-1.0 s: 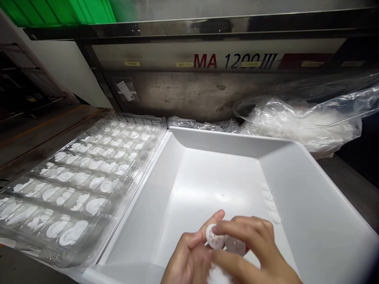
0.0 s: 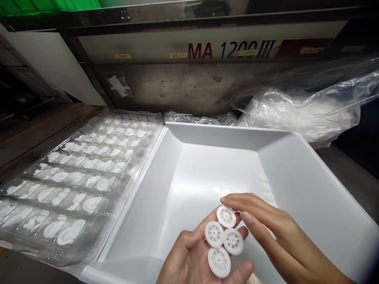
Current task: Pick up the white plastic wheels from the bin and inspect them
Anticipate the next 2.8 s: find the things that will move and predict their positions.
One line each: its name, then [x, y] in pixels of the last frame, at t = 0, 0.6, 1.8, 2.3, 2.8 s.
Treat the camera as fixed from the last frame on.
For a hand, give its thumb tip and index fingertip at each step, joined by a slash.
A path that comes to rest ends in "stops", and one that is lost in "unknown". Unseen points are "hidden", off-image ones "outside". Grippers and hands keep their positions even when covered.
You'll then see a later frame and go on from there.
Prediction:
bunch of white plastic wheels: [223, 240] [227, 248] [226, 251] [224, 245] [224, 245]
left hand: [204, 226]/[227, 207] [210, 247]/[230, 210] [218, 266]/[233, 207] [213, 256]/[233, 211] [214, 256]/[228, 210]
right hand: [243, 217]/[224, 205] [235, 240]/[228, 200] [231, 271]/[224, 215] [231, 240]/[226, 202] [229, 232]/[222, 202]

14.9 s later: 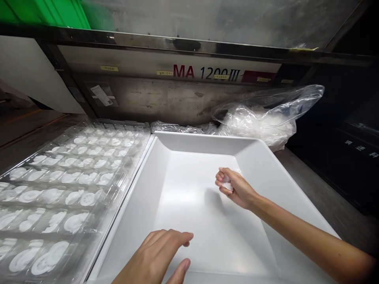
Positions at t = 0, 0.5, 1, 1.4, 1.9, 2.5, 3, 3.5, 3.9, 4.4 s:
bunch of white plastic wheels: [227, 184] [221, 183] [215, 181] [201, 258] [209, 249] [208, 251] [205, 246] [203, 248] [208, 241] [207, 241]
right hand: [213, 171]/[213, 177] [236, 176]/[238, 174] [217, 183]/[217, 187] [197, 271]/[193, 260] [212, 245]/[197, 246] [215, 211]/[208, 212] [203, 216]/[194, 220] [209, 252]/[199, 244] [219, 239]/[214, 244] [227, 247]/[212, 240]

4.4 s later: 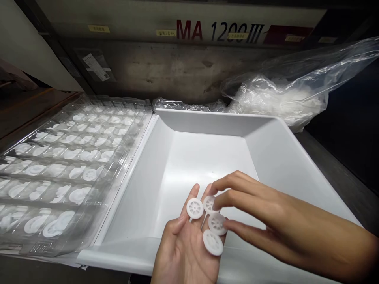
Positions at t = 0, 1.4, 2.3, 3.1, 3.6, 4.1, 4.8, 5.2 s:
bunch of white plastic wheels: [209, 220] [213, 226] [208, 220] [199, 210] [196, 208] [200, 211] stops
left hand: [185, 206]/[197, 188] [184, 210]/[210, 191] [183, 210]/[205, 185] [177, 206]/[195, 186] [174, 204]/[190, 180] [177, 203]/[192, 185] [181, 202]/[196, 184] [179, 205]/[192, 187]
right hand: [232, 229]/[215, 220] [224, 215]/[207, 191] [225, 225]/[213, 203] [219, 255]/[220, 262] [233, 225]/[231, 241] [224, 213]/[208, 205] [219, 222]/[204, 198] [225, 218]/[214, 199]

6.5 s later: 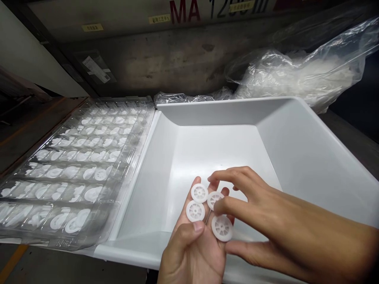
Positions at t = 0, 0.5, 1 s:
bunch of white plastic wheels: [208, 209] [206, 213] [203, 216]
left hand: [198, 213]/[197, 181] [220, 235]/[192, 182] [185, 208]/[192, 179]
right hand: [233, 253]/[216, 222] [230, 246]/[215, 227] [221, 253]/[207, 229]

